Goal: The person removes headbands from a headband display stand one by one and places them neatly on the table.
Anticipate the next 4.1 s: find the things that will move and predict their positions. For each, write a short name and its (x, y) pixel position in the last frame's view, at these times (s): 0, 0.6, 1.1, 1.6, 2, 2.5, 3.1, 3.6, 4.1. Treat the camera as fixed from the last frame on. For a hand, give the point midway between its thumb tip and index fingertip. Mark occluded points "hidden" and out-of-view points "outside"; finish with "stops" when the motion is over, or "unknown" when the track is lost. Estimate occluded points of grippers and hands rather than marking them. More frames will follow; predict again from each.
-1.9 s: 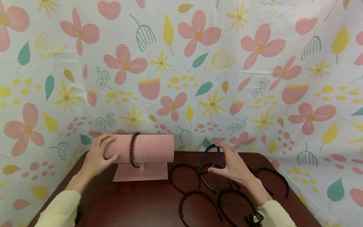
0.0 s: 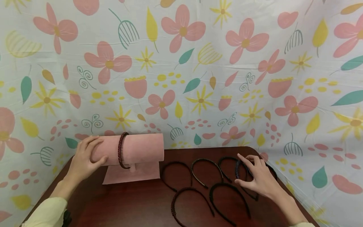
dark blue beaded headband: (239, 172) (252, 196) (258, 201) (257, 203) stops
dark brown headband: (192, 205) (192, 205) (192, 205) (192, 205) (188, 207) (181, 208) stops
thick black headband: (230, 201) (230, 201) (230, 201) (227, 202) (224, 204) (220, 203) stops
right hand: (242, 168) (249, 185) (251, 189) (249, 191) (246, 192) (245, 186) (225, 172) (208, 165) (195, 159)

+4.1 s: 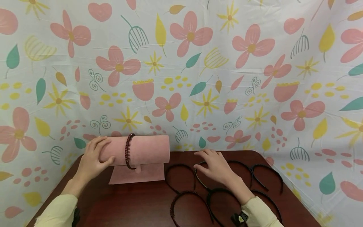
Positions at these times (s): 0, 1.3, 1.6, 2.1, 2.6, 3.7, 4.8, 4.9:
dark red beaded headband: (128, 151) (128, 151) (128, 151) (128, 151) (128, 151) (146, 148) (175, 144) (177, 144)
right hand: (200, 161) (157, 147) (147, 148) (135, 148) (134, 151) (149, 148) (179, 145) (182, 145)

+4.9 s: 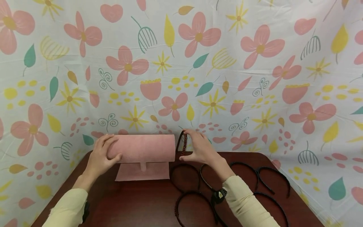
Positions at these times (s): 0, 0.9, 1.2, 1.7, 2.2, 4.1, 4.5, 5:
dark blue beaded headband: (267, 209) (267, 209) (267, 209) (267, 209) (267, 209) (267, 209) (260, 213) (258, 212)
dark red beaded headband: (183, 143) (217, 156) (226, 160) (241, 168) (257, 176) (293, 211) (292, 212) (292, 214)
dark brown headband: (195, 209) (195, 209) (195, 209) (195, 209) (195, 209) (195, 209) (189, 211) (186, 212)
right hand: (188, 144) (219, 154) (228, 158) (246, 165) (261, 173) (289, 196) stops

